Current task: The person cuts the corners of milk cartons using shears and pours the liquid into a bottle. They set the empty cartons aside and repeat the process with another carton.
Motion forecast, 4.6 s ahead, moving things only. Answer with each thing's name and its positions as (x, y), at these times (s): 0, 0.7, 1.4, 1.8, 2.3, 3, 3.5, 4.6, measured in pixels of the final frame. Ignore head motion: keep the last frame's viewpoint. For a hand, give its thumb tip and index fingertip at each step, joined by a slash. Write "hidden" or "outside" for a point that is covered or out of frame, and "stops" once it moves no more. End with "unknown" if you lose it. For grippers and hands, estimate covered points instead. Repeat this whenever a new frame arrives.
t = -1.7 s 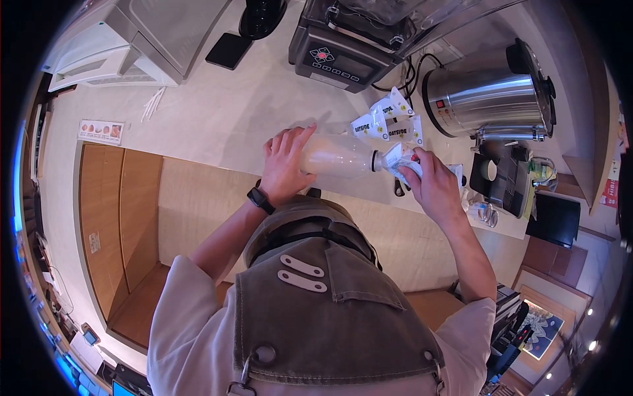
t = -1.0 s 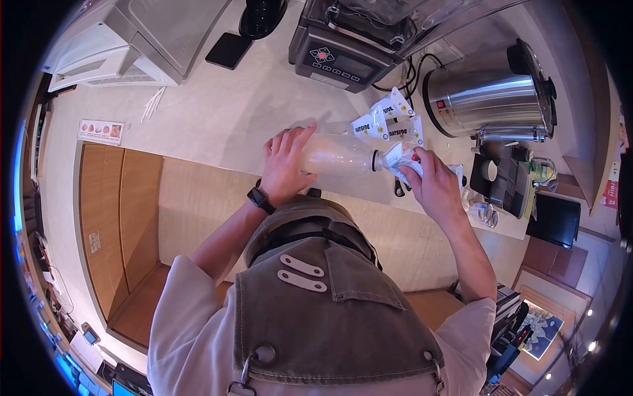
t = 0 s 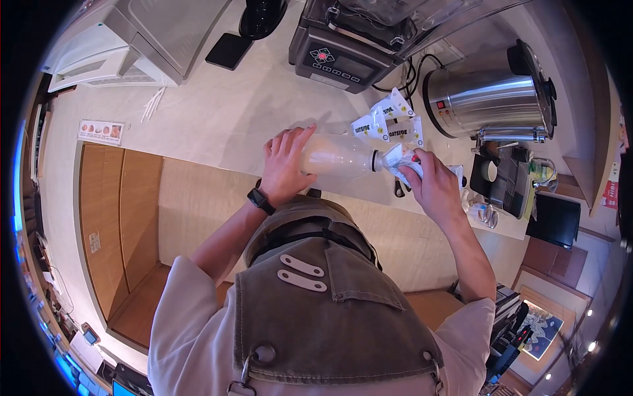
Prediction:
clear plastic bottle: (333, 156) (324, 155) (293, 127) stops
small white Oatside milk carton: (401, 160) (394, 162) (452, 196) stops
small white Oatside milk carton: (369, 126) (369, 126) (369, 126) (369, 126) (379, 159) (364, 166) (357, 169) (373, 177)
black-handled scissors: (399, 187) (399, 187) (399, 187) (399, 187) (399, 187) (402, 179) (401, 186) (410, 175)
left hand: (309, 173)/(311, 125) (308, 174)/(298, 129) (281, 167)/(263, 155) (368, 153)/(363, 124) (399, 167)/(389, 146) (382, 151)/(381, 151) (376, 168)/(372, 162) (394, 162)/(388, 162)
right hand: (401, 170)/(417, 154) (391, 174)/(410, 155) (449, 194)/(454, 199) (422, 205)/(434, 206) (387, 184)/(393, 167) (405, 189)/(415, 182) (404, 202)/(408, 198) (403, 176)/(413, 173)

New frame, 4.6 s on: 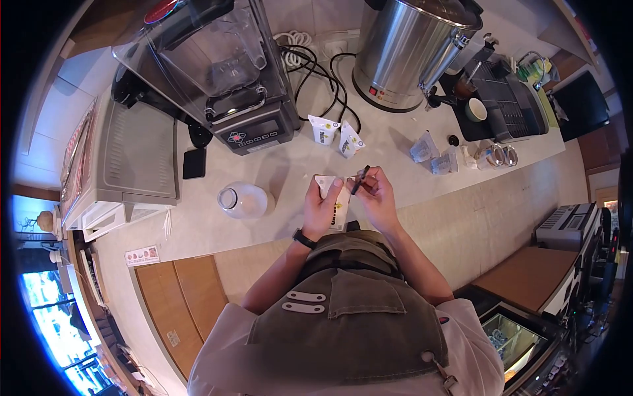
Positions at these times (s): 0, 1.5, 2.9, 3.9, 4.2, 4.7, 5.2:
clear plastic bottle: (245, 201) (245, 201) (245, 201) (294, 193) (303, 194) stops
small white Oatside milk carton: (334, 201) (334, 192) (328, 187) (353, 171) (357, 164) (352, 166) (351, 175)
black-handled scissors: (359, 181) (366, 203) (376, 189) stops
left hand: (336, 180)/(335, 182) (327, 170)/(334, 178) (269, 227)/(264, 225) (306, 214)/(278, 182) (304, 214)/(283, 181) (298, 215)/(280, 181) (295, 219)/(282, 182)
right hand: (351, 186)/(362, 177) (369, 216)/(379, 213) (334, 208)/(317, 178) (336, 196)/(346, 163) (345, 187)/(356, 150) (361, 177)/(357, 147) (361, 186)/(355, 158)

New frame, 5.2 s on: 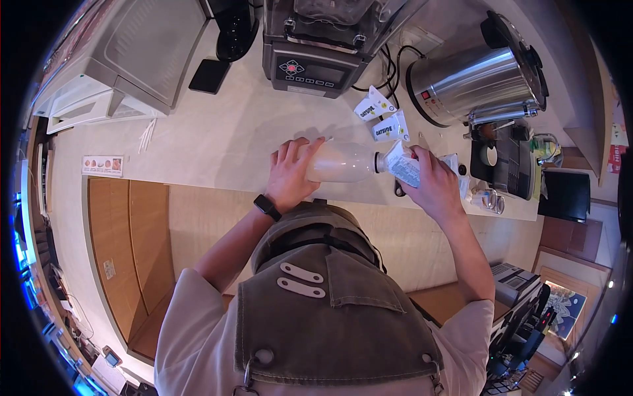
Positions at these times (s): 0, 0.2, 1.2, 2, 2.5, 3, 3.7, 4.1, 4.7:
right hand: (405, 178)/(415, 153) (398, 174)/(414, 154) (399, 167)/(416, 156) stops

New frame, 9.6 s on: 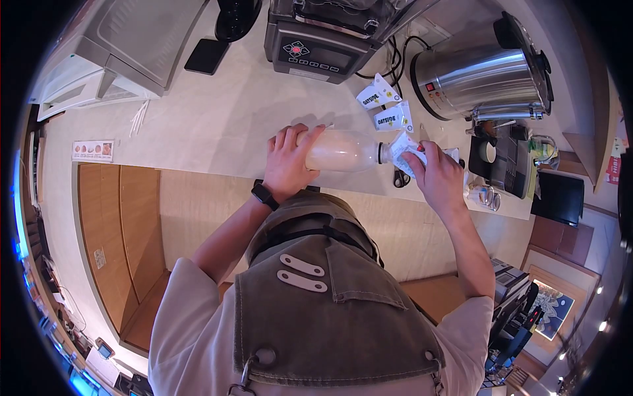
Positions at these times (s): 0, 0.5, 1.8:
clear plastic bottle: (340, 150) (340, 149) (268, 122)
small white Oatside milk carton: (407, 152) (405, 152) (430, 171)
left hand: (311, 167)/(320, 127) (311, 167)/(319, 127) (302, 176)/(297, 170)
right hand: (404, 156)/(422, 149) (405, 155)/(422, 152) (411, 188)/(423, 191)

